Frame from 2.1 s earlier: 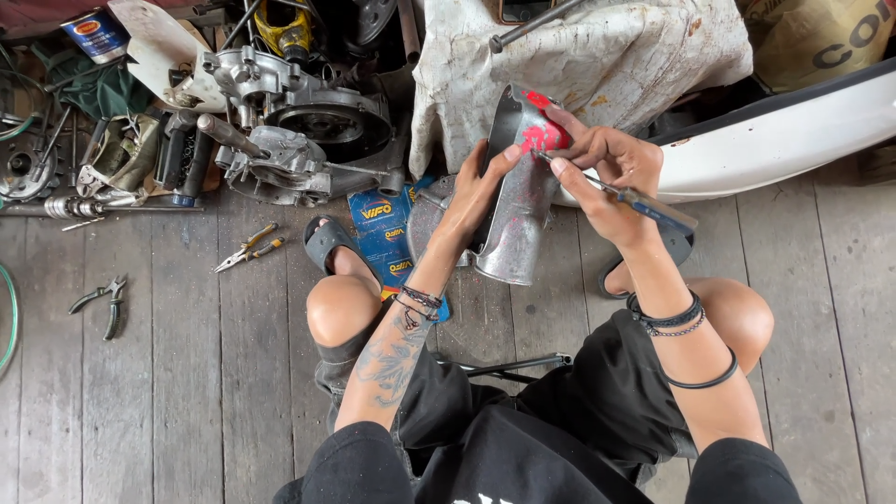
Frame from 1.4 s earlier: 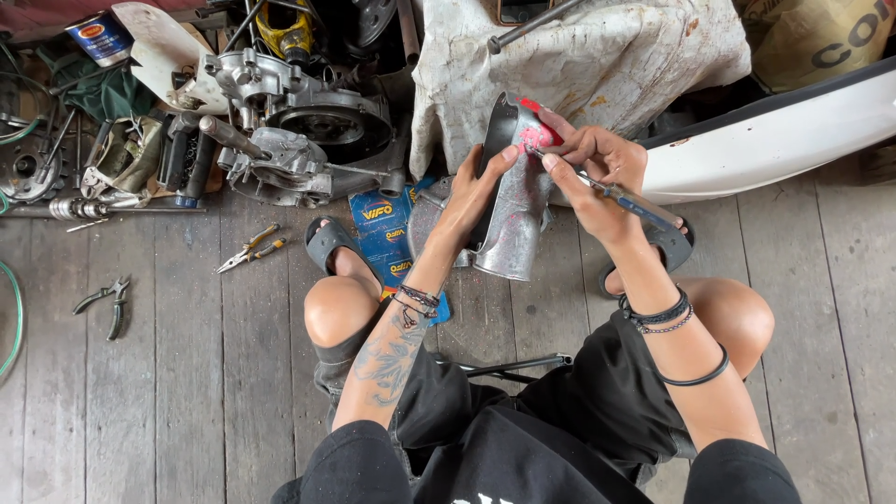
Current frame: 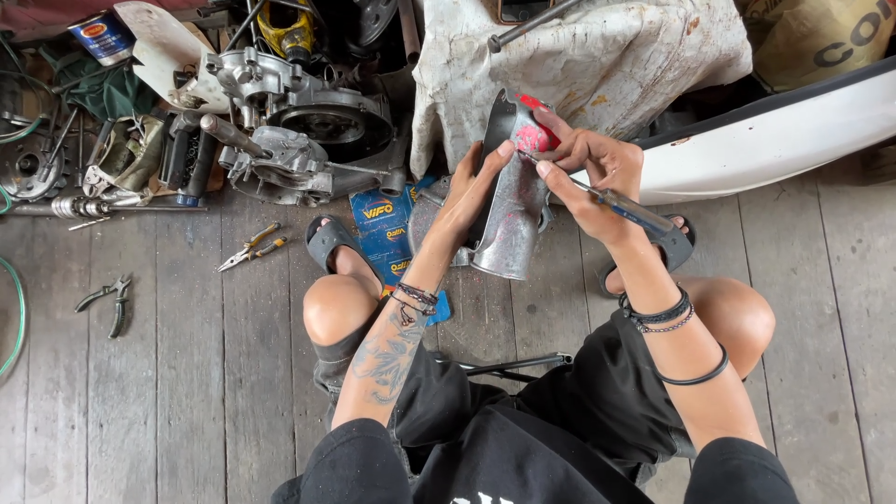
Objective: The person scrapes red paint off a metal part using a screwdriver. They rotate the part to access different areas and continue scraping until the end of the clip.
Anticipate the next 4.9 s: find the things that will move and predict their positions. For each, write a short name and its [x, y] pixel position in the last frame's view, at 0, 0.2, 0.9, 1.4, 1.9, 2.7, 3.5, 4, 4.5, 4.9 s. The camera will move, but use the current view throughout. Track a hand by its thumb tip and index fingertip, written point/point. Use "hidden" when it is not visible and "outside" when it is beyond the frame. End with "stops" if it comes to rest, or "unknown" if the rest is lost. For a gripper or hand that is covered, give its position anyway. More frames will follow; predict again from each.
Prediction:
grey metal cover with red paint: [512, 183] [513, 182] [510, 181] [514, 180] [512, 180] [513, 178] [517, 174] [516, 173] [510, 160] [518, 165]
screwdriver with clear blue handle: [599, 195] [592, 191] [593, 196] [598, 190] [591, 195] [591, 194] [597, 188] [596, 188] [666, 183] [599, 235]
left hand: [513, 140]/[481, 144] [516, 138]/[483, 146] [509, 140]/[487, 142] [515, 130]/[485, 138] [510, 135]/[481, 142] [512, 135]/[482, 140] [510, 139]/[491, 141] [520, 128]/[497, 124] [475, 140]/[464, 117] [485, 129]/[479, 122]
right hand: [537, 161]/[560, 178] [535, 160]/[556, 176] [535, 159]/[556, 177] [540, 151]/[561, 168] [539, 151]/[558, 169] [533, 158]/[555, 175] [539, 146]/[560, 164] [544, 142]/[564, 160] [641, 126]/[640, 148] [600, 169]/[568, 128]

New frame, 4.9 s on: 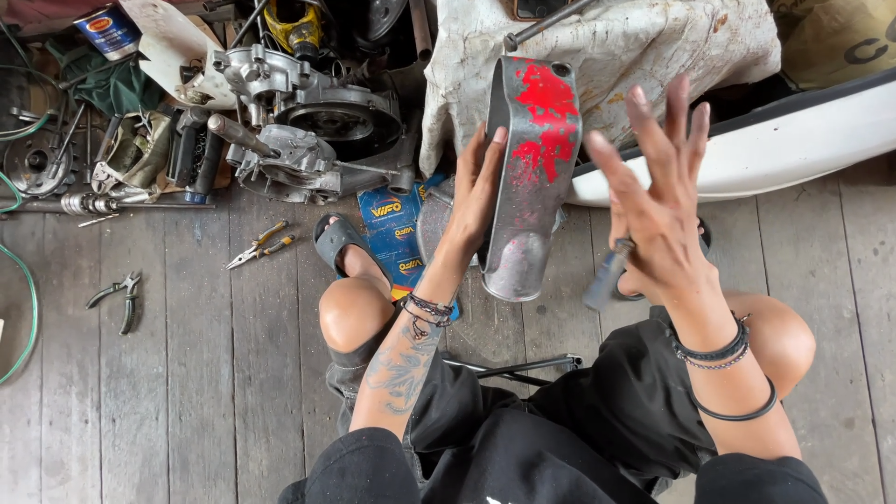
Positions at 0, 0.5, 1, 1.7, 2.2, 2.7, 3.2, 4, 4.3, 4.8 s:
grey metal cover with red paint: [532, 171] [540, 190] [529, 187] [511, 166] [473, 136] [479, 142] [488, 148] [495, 139] [484, 141] [503, 143]
screwdriver with clear blue handle: [622, 252] [594, 247] [575, 248] [599, 284] [554, 310] [616, 291] [690, 223] [627, 263] [617, 262] [617, 259]
left hand: [499, 135]/[492, 125] [521, 153]/[529, 153] [512, 150]/[517, 155] [481, 131]/[491, 131] [435, 117]/[431, 100] [421, 115]/[446, 107] [425, 116]/[454, 103] [511, 137]/[486, 112] [510, 138]/[484, 114] [521, 147]/[493, 122]
right hand: [623, 183]/[590, 140] [615, 176]/[555, 157] [586, 193]/[518, 178] [573, 222]/[527, 219] [535, 260]/[493, 235] [601, 247]/[586, 222] [673, 177]/[605, 180] [564, 210]/[577, 213] [553, 210]/[569, 218] [559, 203]/[572, 210]

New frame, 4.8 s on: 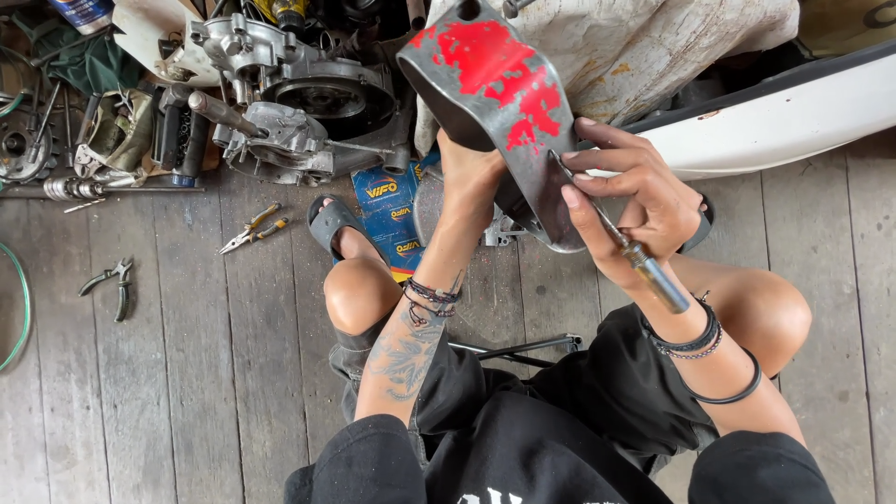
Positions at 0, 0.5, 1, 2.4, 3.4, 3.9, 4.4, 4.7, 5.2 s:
grey metal cover with red paint: [503, 119] [499, 121] [504, 123] [501, 128] [515, 135] [507, 131] [507, 133] [499, 128] [494, 129]
left hand: [522, 123]/[492, 96] [530, 126]/[499, 99] [534, 129]/[503, 102] [530, 129]/[504, 101] [543, 139]/[519, 112] [545, 147]/[524, 115] [536, 140]/[510, 113] [532, 134]/[504, 104] [533, 133]/[488, 103]
right hand: [563, 184]/[577, 191] [562, 177]/[581, 188] [568, 169]/[603, 199] [564, 175]/[591, 209] [581, 171]/[601, 197] [572, 179]/[592, 205] [574, 183]/[598, 212] [571, 179]/[595, 207] [562, 159]/[581, 190]

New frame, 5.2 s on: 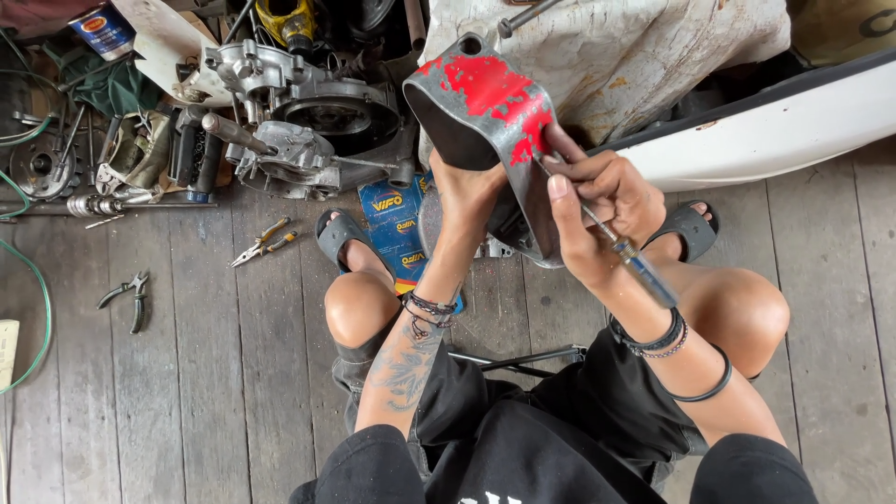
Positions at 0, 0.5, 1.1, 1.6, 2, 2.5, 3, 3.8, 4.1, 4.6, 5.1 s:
grey metal cover with red paint: [493, 140] [488, 136] [488, 139] [486, 137] [504, 136] [487, 120] [500, 132] [507, 143] [507, 144] stops
screwdriver with clear blue handle: [613, 239] [614, 241] [616, 247] [615, 240] [619, 246] [593, 252] [612, 240] [614, 208] stops
left hand: [530, 143]/[487, 115] [530, 136]/[493, 117] [527, 138]/[489, 114] [529, 139]/[492, 117] [525, 151]/[492, 111] [508, 171]/[422, 85] [527, 184]/[446, 88] [534, 153]/[464, 91] [536, 151]/[469, 93] [536, 153]/[473, 95] [542, 159]/[475, 97]
right hand: [553, 169]/[574, 198] [549, 175]/[572, 208] [546, 180]/[573, 214] [547, 177]/[569, 207] [557, 172]/[580, 203] [532, 185]/[553, 214] [556, 174]/[581, 201] [550, 144]/[571, 169] [546, 148]/[567, 177] [551, 140]/[570, 164] [552, 141]/[569, 163]

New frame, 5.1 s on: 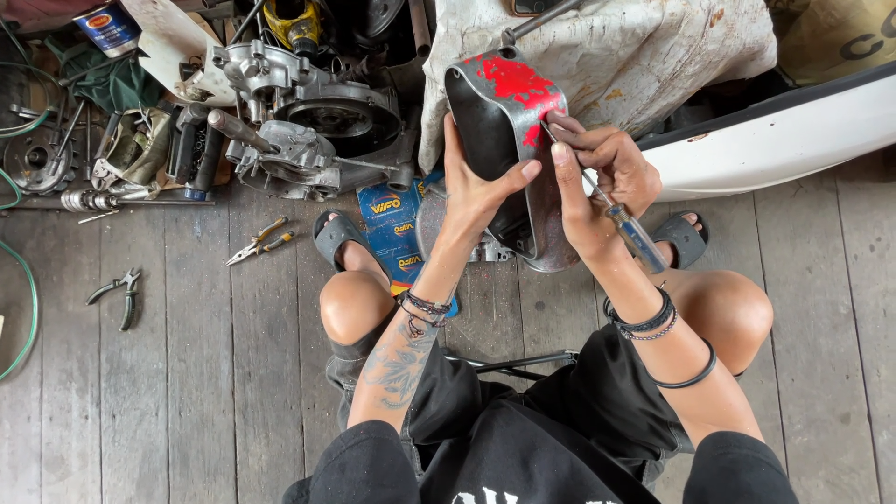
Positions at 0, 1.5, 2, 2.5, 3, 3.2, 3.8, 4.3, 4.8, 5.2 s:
left hand: [542, 163]/[479, 103] [532, 159]/[479, 111] [532, 156]/[482, 113] stops
right hand: [554, 144]/[569, 166] [541, 161]/[564, 184] [540, 163]/[562, 188] [545, 156]/[564, 179] [537, 162]/[561, 184] [546, 151]/[567, 173] [544, 156]/[564, 178] [552, 158]/[574, 185] [553, 158]/[575, 186] [551, 164]/[576, 192]

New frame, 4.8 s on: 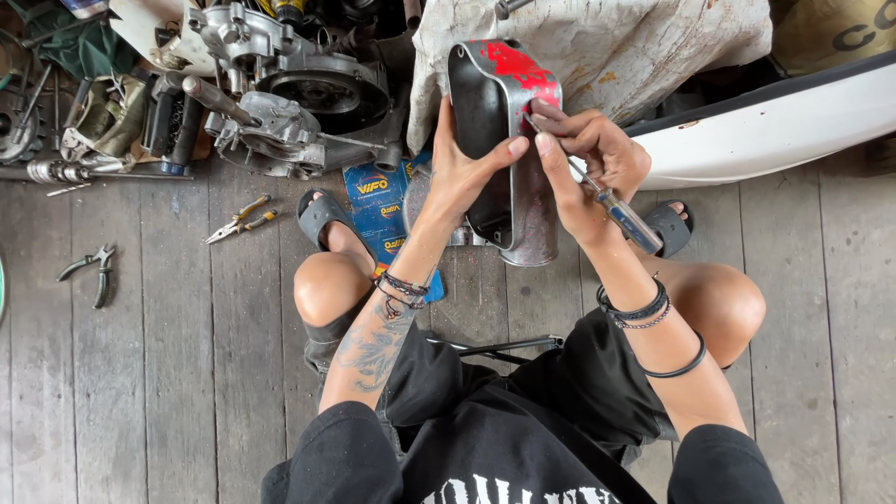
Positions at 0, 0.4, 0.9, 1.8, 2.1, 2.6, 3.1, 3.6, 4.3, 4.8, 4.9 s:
grey metal cover with red paint: [508, 144] [504, 140] [507, 143] [466, 133] [455, 138] [430, 156] [453, 231] [505, 149] [493, 80] [465, 43] [460, 32]
screwdriver with clear blue handle: [599, 192] [597, 200] [736, 216] [570, 233] [642, 210] [578, 273] [617, 371] [644, 252] [560, 190] [539, 173] [550, 160]
left hand: [523, 140]/[481, 90] [521, 142]/[475, 93] [498, 158]/[473, 81] [490, 160]/[415, 91] [487, 177]/[397, 96] [442, 184]/[359, 111] [495, 266]/[363, 226] [511, 200]/[406, 77] [515, 127]/[411, 32] [511, 114]/[427, 16] [505, 107]/[419, 12]
right hand: [545, 135]/[566, 165] [543, 141]/[567, 172] [685, 160]/[707, 176] [549, 180]/[510, 149] [609, 159]/[573, 168] [531, 237]/[524, 250] [567, 310]/[548, 304] [577, 224]/[565, 181] [502, 182]/[519, 162] [492, 157]/[511, 103] [495, 150]/[508, 95]

